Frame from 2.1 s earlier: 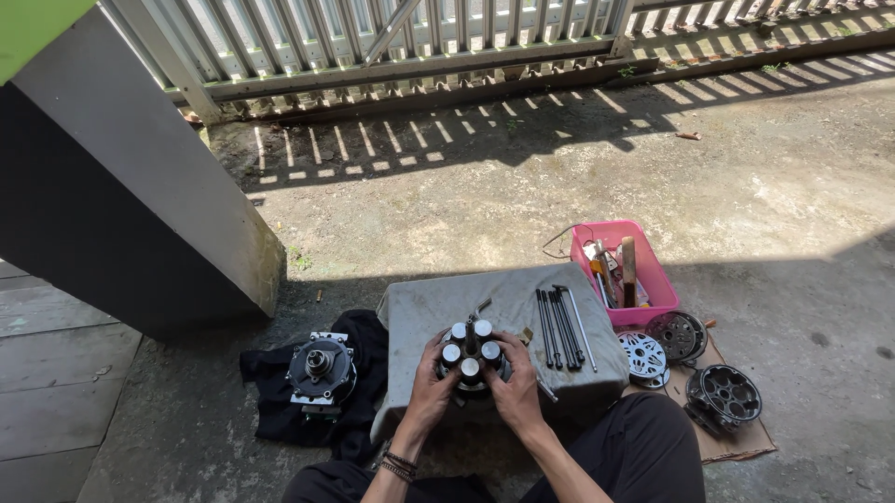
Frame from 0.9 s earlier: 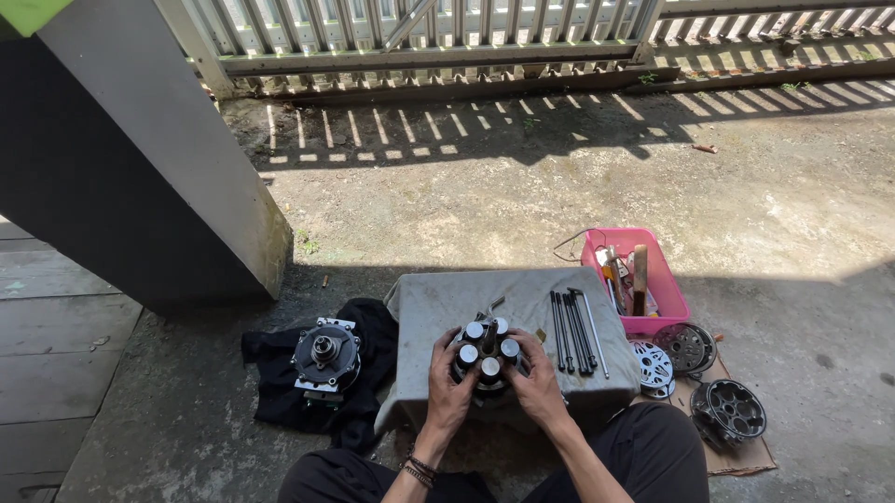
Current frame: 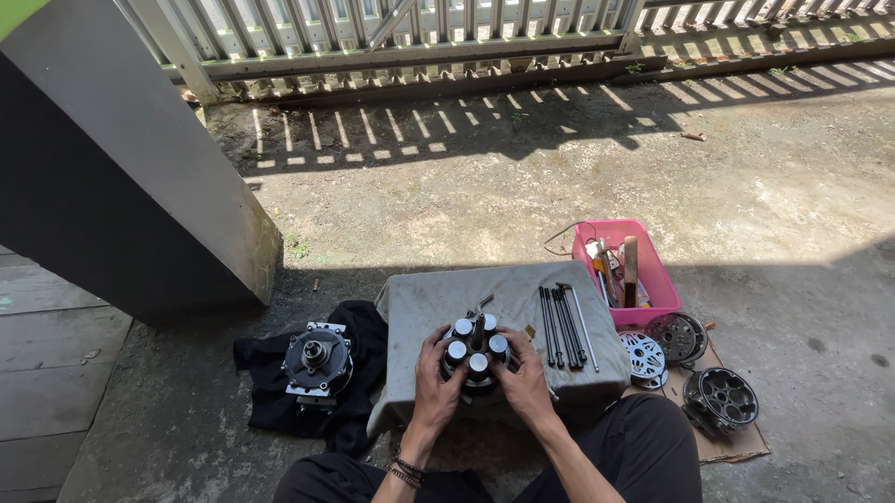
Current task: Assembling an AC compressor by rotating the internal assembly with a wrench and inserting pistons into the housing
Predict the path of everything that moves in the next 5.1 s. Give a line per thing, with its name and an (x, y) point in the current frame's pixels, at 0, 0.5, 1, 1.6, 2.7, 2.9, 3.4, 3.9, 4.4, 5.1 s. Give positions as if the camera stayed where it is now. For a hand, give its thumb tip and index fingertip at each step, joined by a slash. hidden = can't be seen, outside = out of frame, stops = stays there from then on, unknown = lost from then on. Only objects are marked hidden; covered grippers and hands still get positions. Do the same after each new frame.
left hand: (473, 362)/(462, 341) (456, 368)/(453, 344) (460, 355)/(460, 345) (461, 356)/(469, 367) (460, 363)/(463, 359) (461, 363)/(473, 364) (463, 372)/(456, 343) (470, 366)/(457, 342) (466, 367)/(454, 338) (455, 366)/(464, 351)

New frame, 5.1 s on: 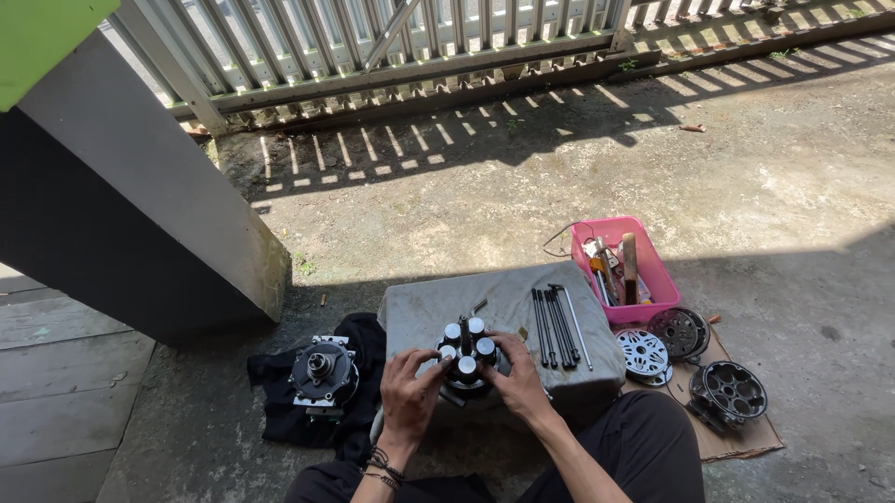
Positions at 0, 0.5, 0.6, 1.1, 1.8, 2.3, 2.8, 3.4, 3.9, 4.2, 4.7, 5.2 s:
left hand: (442, 371)/(449, 356) (443, 372)/(448, 356) (443, 368)/(444, 351) (460, 381)/(463, 355) (460, 378)/(440, 352) (446, 353)/(439, 340) (469, 336)/(466, 336) (459, 333)/(465, 342) (458, 346)/(457, 335) (458, 353)/(458, 334) (463, 348)/(452, 338) (456, 350)/(452, 337)

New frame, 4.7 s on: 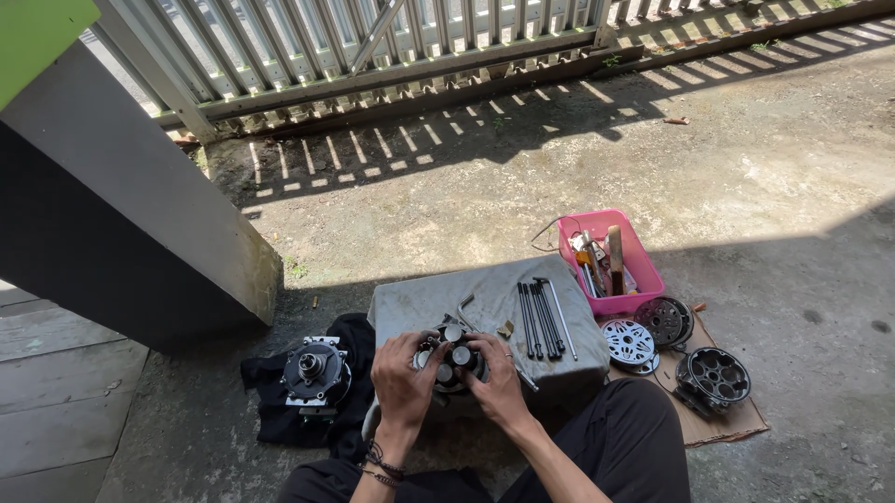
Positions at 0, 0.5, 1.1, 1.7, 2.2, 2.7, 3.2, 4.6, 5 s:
left hand: (448, 344)/(437, 335) (440, 346)/(437, 333) (438, 346)/(433, 332) (436, 351)/(433, 337) (436, 346)/(434, 334) (433, 341)/(431, 332) (434, 344)/(432, 334) (415, 361)/(397, 343) (452, 373)/(419, 342)
right hand: (457, 371)/(465, 348) (455, 372)/(464, 349) (457, 372)/(465, 348) (458, 373)/(466, 350) (457, 372)/(464, 349) (455, 375)/(464, 343) (453, 353)/(482, 327) (460, 346)/(480, 343) (462, 347)/(476, 346)

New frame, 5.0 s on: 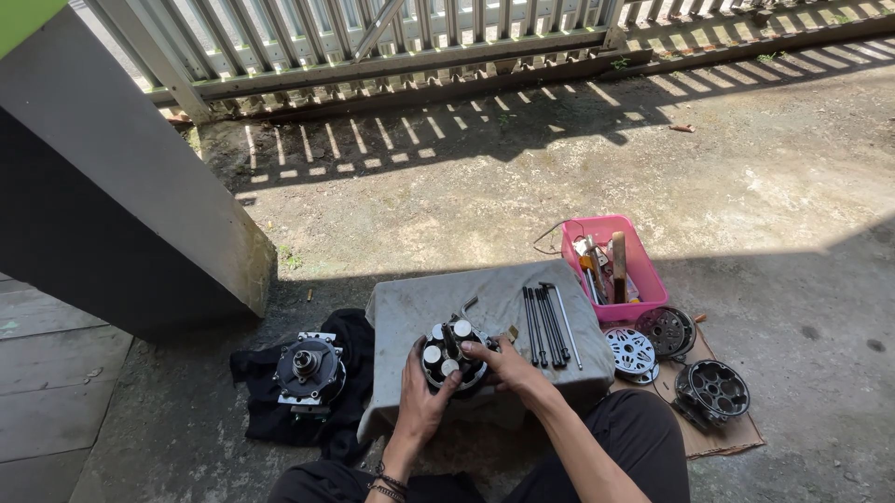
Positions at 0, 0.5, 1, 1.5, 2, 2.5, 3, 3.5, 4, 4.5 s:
compressor assembly with pistons: (452, 355) (449, 360) (450, 360) (452, 359) (452, 360) (452, 360) (452, 359) (448, 363) (462, 358) (496, 356)
left hand: (458, 373)/(423, 340) (450, 375)/(421, 342) (443, 366)/(423, 340) (435, 366)/(425, 340) (430, 364)/(424, 340) (429, 365)/(429, 345) (430, 363)/(428, 344) (426, 362)/(432, 344) (385, 367)/(423, 344) (394, 364)/(424, 346)
right hand: (470, 347)/(481, 347) (482, 348)/(490, 351) (471, 355)/(494, 347) (473, 355)/(496, 345) (482, 353)/(491, 337) (487, 346)/(486, 342) (488, 370)/(500, 344) (426, 361)/(437, 334) (436, 328)/(438, 330) (470, 319)/(475, 337)

